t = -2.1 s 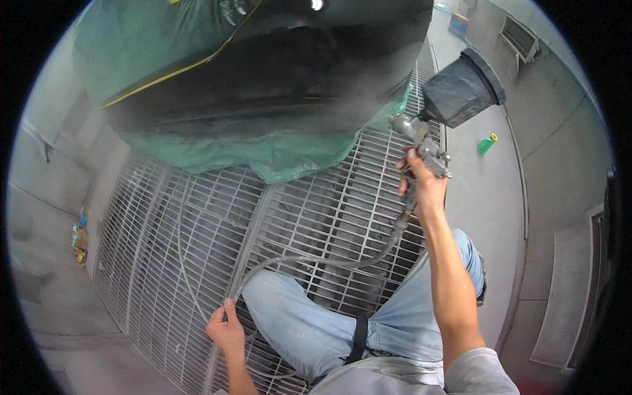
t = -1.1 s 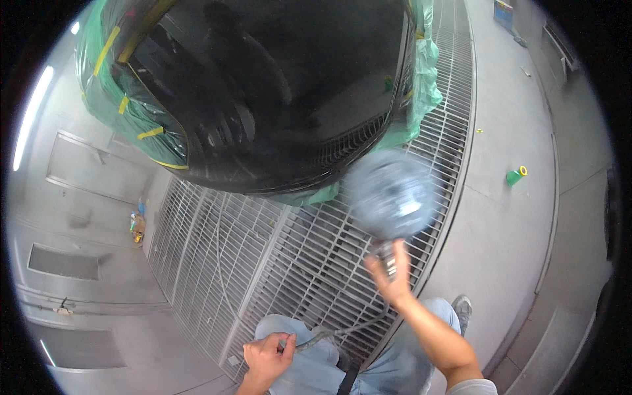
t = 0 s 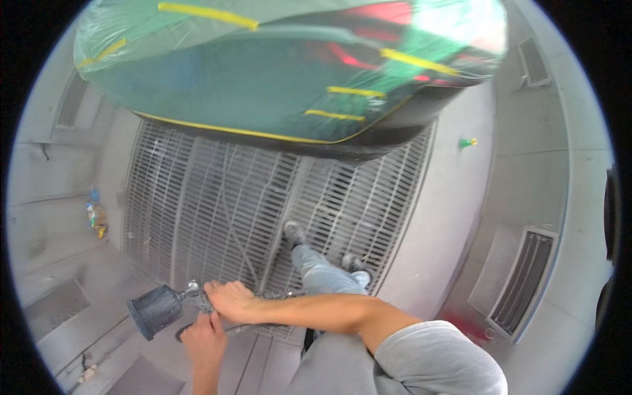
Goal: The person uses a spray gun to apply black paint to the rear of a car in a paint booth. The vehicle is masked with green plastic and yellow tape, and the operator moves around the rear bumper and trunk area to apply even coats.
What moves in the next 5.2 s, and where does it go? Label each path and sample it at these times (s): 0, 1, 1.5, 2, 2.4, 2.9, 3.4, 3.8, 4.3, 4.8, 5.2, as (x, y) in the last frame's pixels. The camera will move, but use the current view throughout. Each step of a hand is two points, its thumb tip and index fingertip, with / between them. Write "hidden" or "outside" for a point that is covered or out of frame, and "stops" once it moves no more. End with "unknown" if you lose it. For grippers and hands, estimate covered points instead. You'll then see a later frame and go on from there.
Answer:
metal spray gun with dark paint cup: (182, 298) (221, 180) (374, 208) (370, 209) (318, 197) (218, 179) (151, 154) (130, 140) (181, 151) (252, 184) (325, 203)
gray air hose: (259, 328) (195, 264) (261, 227) (263, 226) (251, 229) (239, 217) (219, 207) (215, 204) (226, 208) (247, 210) (263, 214)
left hand: (214, 314)/(210, 325) (167, 245)/(160, 249) (204, 213)/(195, 219) (217, 209)/(208, 214) (217, 205)/(209, 209) (209, 192)/(205, 195) (200, 191)/(198, 194) (196, 192)/(195, 195) (201, 191)/(198, 194) (213, 191)/(211, 192) (221, 192)/(219, 191)
right hand: (220, 311)/(213, 288) (218, 205)/(224, 198) (353, 207)/(358, 204) (354, 213)/(359, 211) (309, 206)/(315, 206) (222, 188)/(227, 190) (160, 165)/(165, 164) (138, 151)/(144, 148) (187, 162)/(192, 163) (250, 191)/(256, 191) (314, 206)/(318, 205)

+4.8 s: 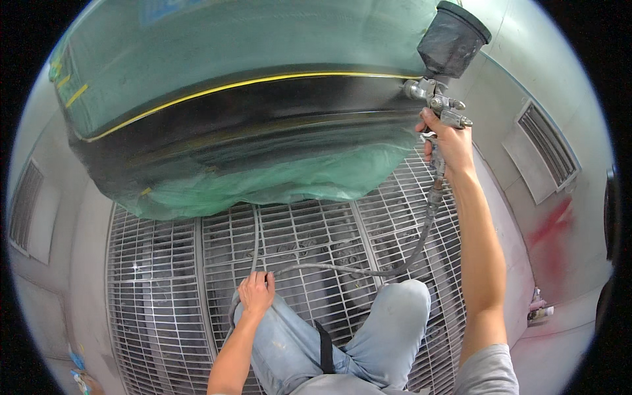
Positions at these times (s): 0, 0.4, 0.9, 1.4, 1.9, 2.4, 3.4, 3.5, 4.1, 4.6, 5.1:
metal spray gun with dark paint cup: (434, 81) (475, 99) (476, 113) (332, 111) (220, 140) (440, 126) (439, 146) (318, 166) (226, 161) (258, 159) (96, 191)
gray air hose: (341, 269) (362, 261) (360, 262) (302, 275) (280, 276) (332, 267) (353, 262) (319, 290) (121, 369) (99, 314) (53, 309)
left hand: (270, 275)/(266, 278) (284, 270)/(279, 271) (275, 275)/(270, 276) (256, 285)/(250, 286) (238, 295)/(232, 293) (258, 286)/(253, 283) (294, 285)/(289, 287) (278, 315)/(273, 319) unknown
right hand: (425, 111)/(424, 116) (466, 120)/(464, 123) (464, 135)/(461, 138) (326, 152)/(327, 163) (231, 182)/(237, 190) (428, 148)/(425, 152) (433, 170)/(434, 165) (354, 208)/(356, 179) (195, 227)/(200, 217) (228, 197)/(228, 205) (86, 220)/(89, 223)

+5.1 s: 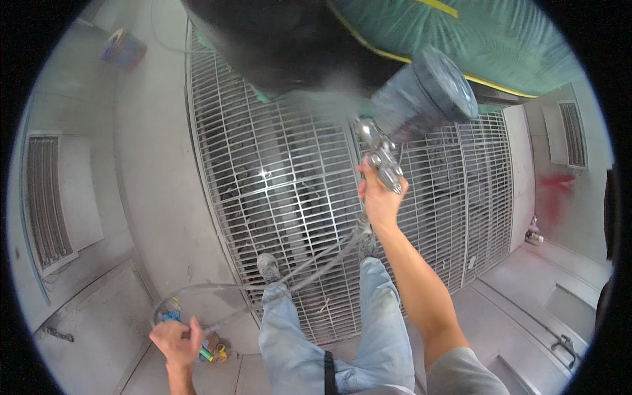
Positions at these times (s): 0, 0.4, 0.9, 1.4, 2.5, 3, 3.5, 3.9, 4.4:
metal spray gun with dark paint cup: (387, 128) (311, 114) (492, 136) (497, 151) (507, 134) (541, 146) (502, 148) (296, 176) (247, 151)
gray air hose: (272, 299) (240, 287) (328, 240) (321, 223) (330, 217) (356, 207) (354, 205) (337, 232) (279, 232)
left hand: (190, 320)/(185, 337) (152, 283)/(148, 302) (259, 215)/(249, 228) (262, 191)/(253, 200) (273, 186)/(263, 195) (299, 186)/(287, 198) (297, 181)/(287, 192) (305, 209)/(297, 214) (263, 187)/(252, 191)
right hand: (362, 162)/(361, 162) (306, 151)/(304, 150) (474, 146)/(470, 145) (476, 158)/(473, 157) (489, 141)/(483, 142) (528, 142)/(525, 142) (482, 153)/(478, 152) (321, 190)/(322, 174) (267, 181)/(270, 160)

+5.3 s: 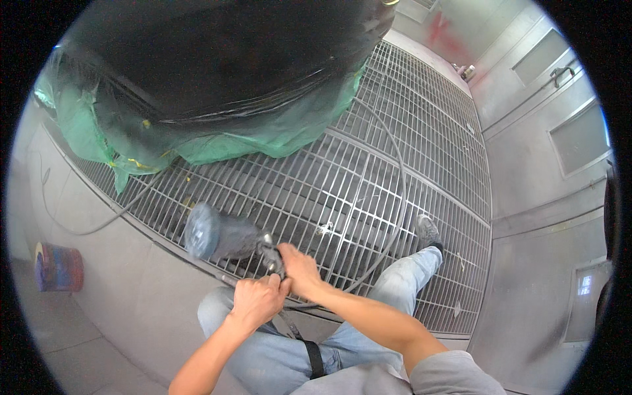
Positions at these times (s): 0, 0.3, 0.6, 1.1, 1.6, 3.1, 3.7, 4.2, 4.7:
metal spray gun with dark paint cup: (255, 243) (351, 139) (467, 72) (338, 111) (165, 132) (145, 91) (412, 69) (152, 41) (177, 16)
gray air hose: (341, 294) (300, 340) (317, 308) (296, 342) (263, 354) (257, 356) (278, 356) (265, 354) (270, 349)
left hand: (288, 284)/(272, 292) (245, 293)/(233, 299) (231, 284)/(226, 291) (229, 296)/(223, 302) (212, 322)/(208, 327) (200, 324)/(201, 328) (211, 310)/(210, 316) (203, 313)/(206, 319) (195, 309)/(201, 314)
right hand: (282, 269)/(280, 248) (341, 178)/(336, 174) (447, 86)/(442, 89) (321, 152)/(321, 158) (169, 169)/(179, 171) (149, 139)/(163, 141) (387, 117)/(388, 125) (155, 104)/(174, 105) (173, 78)/(190, 84)

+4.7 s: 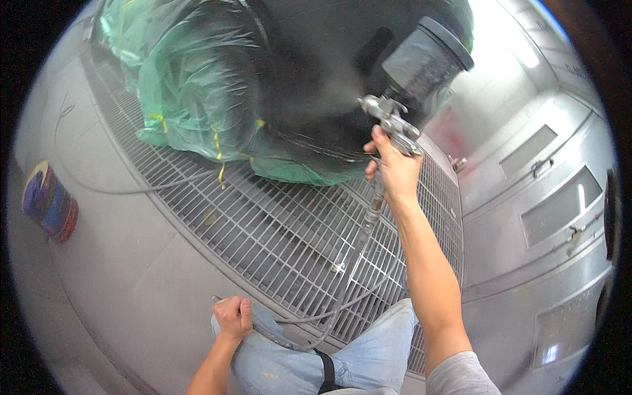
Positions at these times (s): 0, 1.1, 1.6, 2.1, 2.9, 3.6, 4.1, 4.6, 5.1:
metal spray gun with dark paint cup: (394, 99) outside (421, 46) (493, 126) (487, 80) (456, 24) (506, 106) (498, 37) (495, 13)
gray air hose: (318, 343) (313, 354) (323, 353) (358, 341) (355, 341) (351, 327) (372, 311) (374, 310) (381, 302)
left hand: (248, 300)/(246, 307) (169, 327)/(189, 329) (187, 303)/(205, 308) (234, 270)/(243, 280) (227, 293)/(235, 302) (220, 298)/(230, 306) (248, 258)/(253, 268) (237, 265)/(245, 273) (249, 252)/(258, 262)
right hand: (377, 128)/(373, 134) (325, 25)/(327, 33) (408, 68)/(405, 77) (483, 140)/(479, 146) (474, 99)/(468, 103) (442, 43)/(437, 52) (493, 116)/(490, 121) (486, 50)/(482, 59) (483, 22)/(477, 32)

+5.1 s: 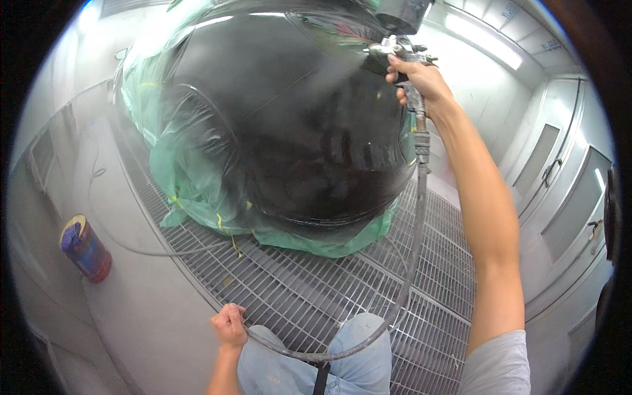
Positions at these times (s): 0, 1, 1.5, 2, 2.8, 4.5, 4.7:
metal spray gun with dark paint cup: (398, 39) (455, 181) (442, 247) (350, 293) (352, 303) (455, 183) (445, 189)
gray air hose: (351, 352) (364, 365) (385, 365) (420, 306) (415, 305) (387, 347) (388, 354)
left hand: (232, 305)/(243, 314) (260, 299)/(262, 310) (298, 309)/(292, 319) (383, 322)/(372, 327) (370, 331)/(364, 332) (331, 319)/(317, 332) (330, 323)/(317, 334)
right hand: (389, 58)/(390, 72) (451, 194)/(447, 201) (432, 262)/(429, 260) (366, 320)/(370, 298) (365, 327)/(372, 314) (445, 191)/(444, 194) (437, 207)/(434, 209)

